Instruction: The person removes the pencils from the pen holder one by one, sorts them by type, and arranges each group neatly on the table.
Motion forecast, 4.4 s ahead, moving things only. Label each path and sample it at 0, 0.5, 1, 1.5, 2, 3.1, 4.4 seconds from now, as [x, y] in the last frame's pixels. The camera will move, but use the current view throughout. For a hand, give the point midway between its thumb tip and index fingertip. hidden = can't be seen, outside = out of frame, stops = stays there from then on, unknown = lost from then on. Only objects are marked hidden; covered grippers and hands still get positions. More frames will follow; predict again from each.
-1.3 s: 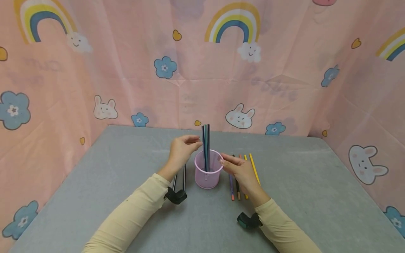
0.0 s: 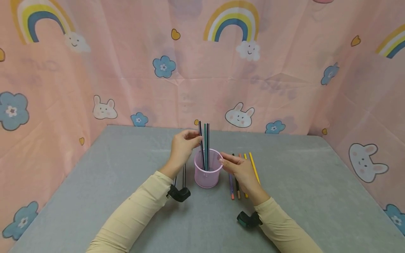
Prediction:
dark striped pencil: [202, 148] [198, 140] [193, 135] [185, 134] [179, 140] [173, 160] [169, 171]
left hand: [207, 135] [203, 128] [197, 123] [188, 121] [185, 127] [182, 144] [179, 158]

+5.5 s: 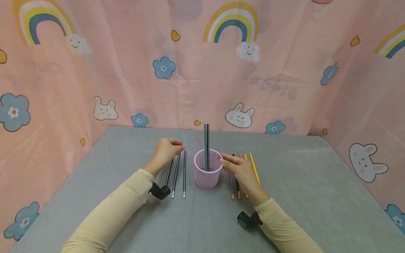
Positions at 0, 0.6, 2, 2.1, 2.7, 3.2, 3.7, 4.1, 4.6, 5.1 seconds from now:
green striped pencil: [206, 150] [206, 150] [206, 150] [205, 150] [202, 144] [195, 136] [183, 137] [177, 149] [169, 155] [165, 159]
left hand: [190, 145] [206, 138] [213, 138] [212, 138] [209, 131] [201, 123] [189, 123] [186, 133] [181, 138] [176, 143]

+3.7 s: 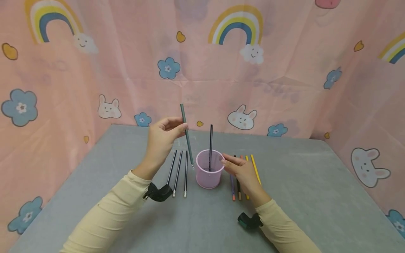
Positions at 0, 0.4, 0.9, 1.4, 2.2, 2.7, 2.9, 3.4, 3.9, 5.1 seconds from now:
green striped pencil: [187, 136] [180, 148] [172, 154] [168, 158] [164, 167] stops
left hand: [193, 123] [190, 133] [184, 138] [179, 142] [174, 153] [175, 158] [175, 158] [175, 153] [195, 142] [217, 141]

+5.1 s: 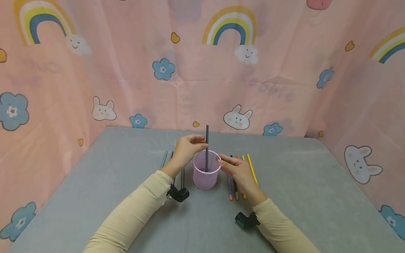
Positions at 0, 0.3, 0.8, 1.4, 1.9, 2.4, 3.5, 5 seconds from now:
dark striped pencil: [207, 150] [207, 151] [207, 150] [206, 146] [204, 144] [195, 135] [167, 152] [153, 170]
left hand: [213, 141] [214, 141] [215, 141] [212, 137] [211, 133] [201, 127] [176, 140] [163, 157]

